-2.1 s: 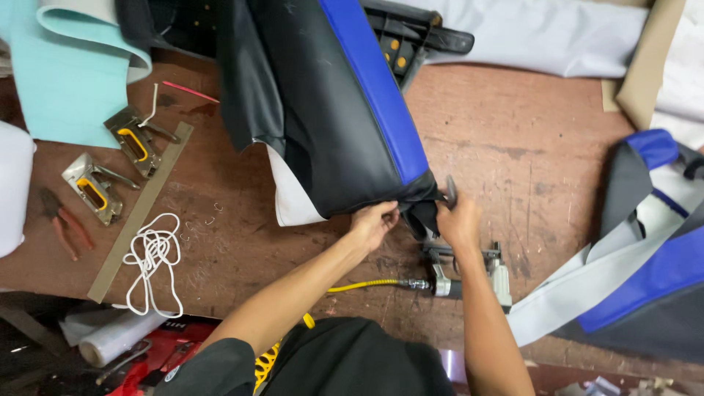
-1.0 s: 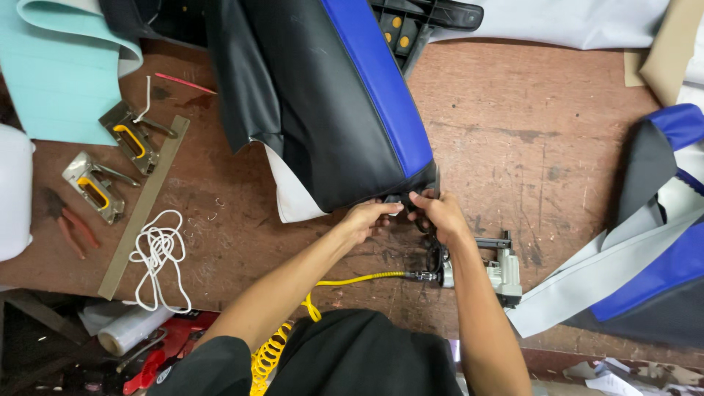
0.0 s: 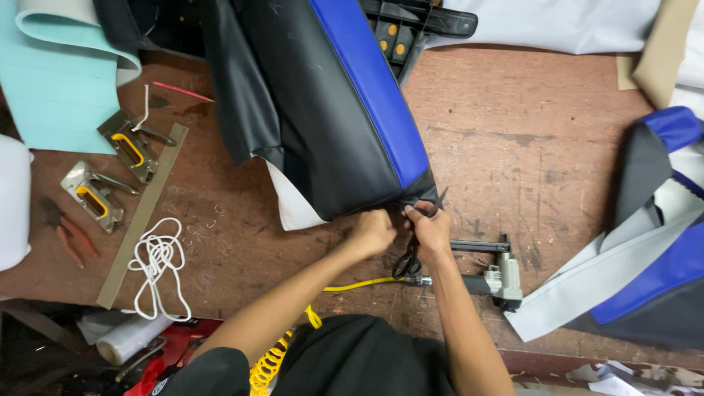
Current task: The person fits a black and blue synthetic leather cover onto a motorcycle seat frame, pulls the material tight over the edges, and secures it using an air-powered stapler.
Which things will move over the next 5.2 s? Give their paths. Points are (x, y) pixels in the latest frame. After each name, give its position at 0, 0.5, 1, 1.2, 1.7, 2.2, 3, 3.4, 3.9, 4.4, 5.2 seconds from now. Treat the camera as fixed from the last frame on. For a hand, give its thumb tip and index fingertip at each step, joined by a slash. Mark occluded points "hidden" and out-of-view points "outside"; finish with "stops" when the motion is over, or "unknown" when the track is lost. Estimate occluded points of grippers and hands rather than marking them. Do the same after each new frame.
motorcycle seat with black and blue cover: (324, 105) (321, 103) (325, 105) (326, 104) (330, 102) (324, 99) (321, 100) (323, 97) (323, 96) (321, 97) (313, 89)
black scissors: (416, 240) (417, 242) (420, 255) (408, 275) (396, 270) (390, 265) stops
left hand: (394, 228)/(389, 225) (415, 207)/(420, 200) (416, 212)/(418, 206) (418, 212)/(413, 208) (413, 204)/(413, 206) (405, 207)/(411, 212) (407, 209)/(413, 213) (407, 209)/(411, 215) (408, 209)/(412, 215) (405, 215)/(414, 217) (415, 215)/(418, 215)
right hand: (408, 208)/(409, 209) (411, 210)/(414, 208) (412, 215)/(416, 213) (422, 222)/(415, 231) (404, 225)/(395, 231) (401, 219)/(393, 231) (404, 216)/(395, 226) (402, 216)/(392, 225) (402, 216)/(393, 225) (400, 214)/(393, 225) (396, 218)/(389, 226)

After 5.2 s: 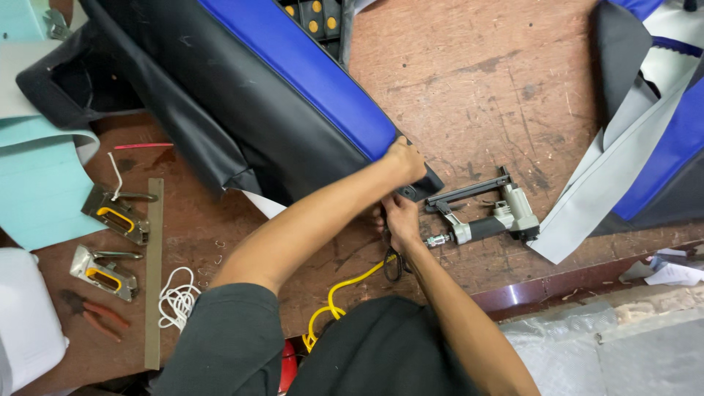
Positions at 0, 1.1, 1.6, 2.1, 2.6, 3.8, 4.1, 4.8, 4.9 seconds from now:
motorcycle seat with black and blue cover: (259, 99) (264, 107) (263, 105) (259, 103) (259, 104) (264, 114) (277, 114) (279, 106) (280, 106)
black scissors: (389, 240) (392, 240) (388, 241) (388, 240) (391, 244) (405, 241) (388, 227) (340, 251) (340, 251)
left hand: (403, 183)/(406, 182) (389, 177)/(390, 184) (386, 183)/(395, 182) (386, 187)/(395, 184) (387, 188)/(396, 185) (380, 179)/(379, 142) (381, 178)/(381, 143) (383, 166)/(385, 137) (387, 168)/(388, 141)
right hand: (382, 192)/(379, 202) (381, 190)/(379, 202) (381, 190)/(379, 203) (379, 191)/(377, 206) (380, 189)/(380, 205) (344, 217)/(338, 205) (335, 240)/(330, 231) (416, 162)/(422, 152) (422, 157)/(426, 150)

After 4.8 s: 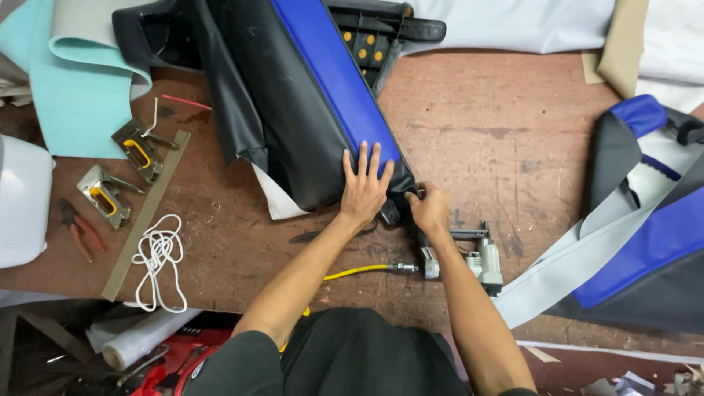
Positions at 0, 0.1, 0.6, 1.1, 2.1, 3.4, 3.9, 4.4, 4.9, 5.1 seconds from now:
motorcycle seat with black and blue cover: (308, 101) (309, 101) (308, 100) (310, 94) (313, 101) (309, 91) (284, 79) (246, 82) (212, 89) (193, 74)
left hand: (379, 184)/(389, 159) (381, 187)/(390, 164) (399, 184)/(402, 168) (385, 174)/(387, 150) (371, 172)/(374, 157) (418, 171)/(424, 168) (414, 124)/(422, 111) (250, 196)/(264, 177) (280, 182)/(275, 153) (257, 146)/(247, 121)
right hand: (408, 193)/(416, 186) (415, 189)/(421, 185) (422, 197)/(430, 188) (395, 208)/(399, 195) (396, 188)/(393, 189) (380, 202)/(404, 191) (384, 192)/(379, 173) (329, 186)/(314, 123) (311, 147)/(302, 114) (306, 116)/(278, 73)

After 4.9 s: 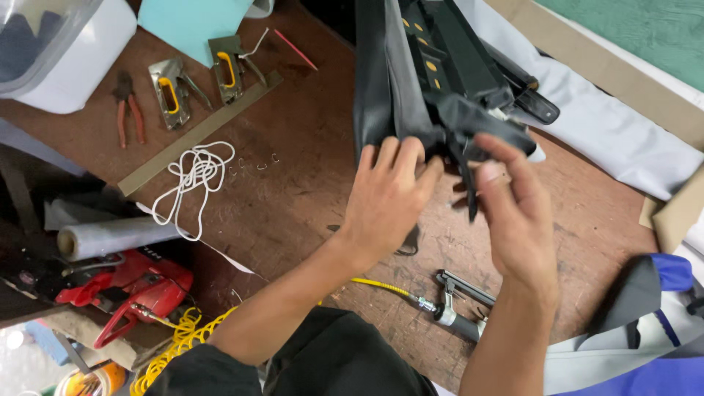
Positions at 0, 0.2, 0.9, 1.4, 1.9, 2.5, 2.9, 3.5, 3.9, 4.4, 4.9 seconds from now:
motorcycle seat with black and blue cover: (424, 77) (436, 60) outside outside outside (420, 6) outside outside outside outside outside
left hand: (425, 185)/(436, 159) (440, 147)/(451, 123) (471, 8)/outside (421, 52)/(419, 37) (387, 76)/(375, 46) (410, 83)/(393, 80) (403, 57)/(389, 67) (414, 64)/(450, 41) outside (469, 115)/(480, 107) (488, 112)/(488, 110)
right hand: (477, 173)/(477, 140) (508, 150)/(506, 103) (465, 24)/outside (449, 51)/outside (448, 36)/(438, 6) (444, 64)/(433, 24) (393, 66)/outside (455, 53)/outside (511, 42)/(523, 7) (523, 72)/(536, 13) (515, 110)/(544, 39)

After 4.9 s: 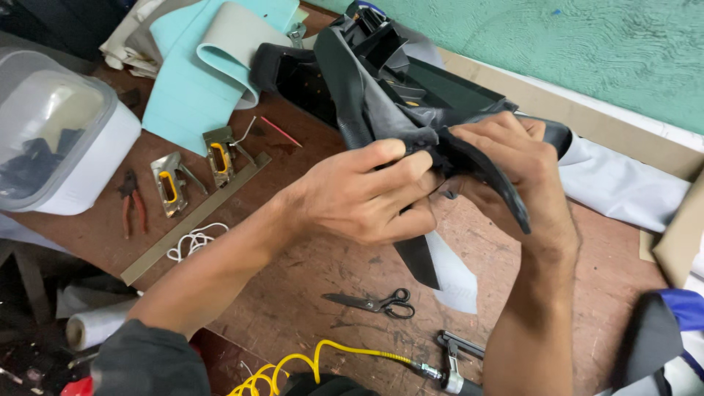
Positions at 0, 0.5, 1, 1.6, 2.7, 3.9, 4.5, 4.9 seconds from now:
motorcycle seat with black and blue cover: (418, 99) (415, 101) (408, 114) (400, 139) (456, 145) (460, 131) (527, 86) (446, 44)
left hand: (411, 200)/(407, 200) (416, 178)/(410, 172) (407, 171)/(418, 152) (394, 211)/(392, 176) (488, 99)/(497, 87) (477, 157)/(495, 159) (430, 145)/(424, 136) (352, 61)/(318, 107)
right hand: (442, 188)/(449, 134) (430, 174)/(436, 126) (422, 181)/(430, 150) (396, 223)/(408, 211) (519, 190)/(514, 167) (518, 193)/(542, 179) (548, 140)/(540, 128) (427, 82)/(480, 57)

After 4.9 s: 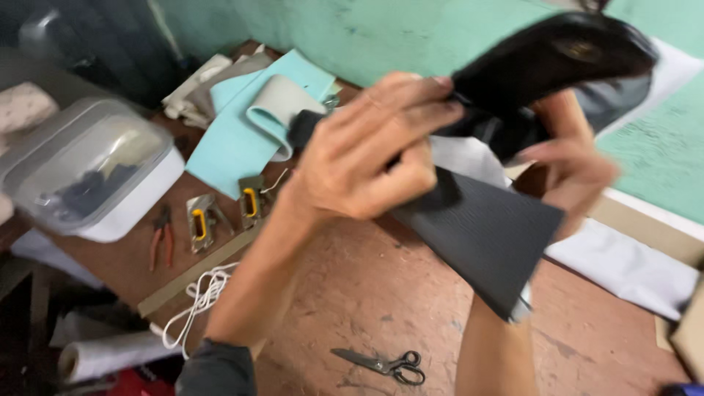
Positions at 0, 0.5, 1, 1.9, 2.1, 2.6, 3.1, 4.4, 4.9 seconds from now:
motorcycle seat with black and blue cover: (495, 121) (481, 121) (491, 118) (487, 130) (476, 134) (476, 149) (441, 177) (399, 261) (398, 258)
left hand: (430, 124)/(400, 151) (424, 175)/(385, 192) (387, 164)/(372, 205) (427, 144)/(408, 130) (414, 142)/(412, 127) (415, 160)/(417, 133) (414, 225)/(408, 211) (357, 328)/(347, 324) (356, 330)/(349, 324)
right hand: (472, 146)/(515, 134) (449, 181)/(454, 170) (464, 174)/(487, 163) (471, 145)/(518, 92) (451, 171)/(478, 115) (471, 166)/(476, 161) (436, 245)/(468, 240) (383, 372)/(376, 348) (372, 320)/(379, 310)

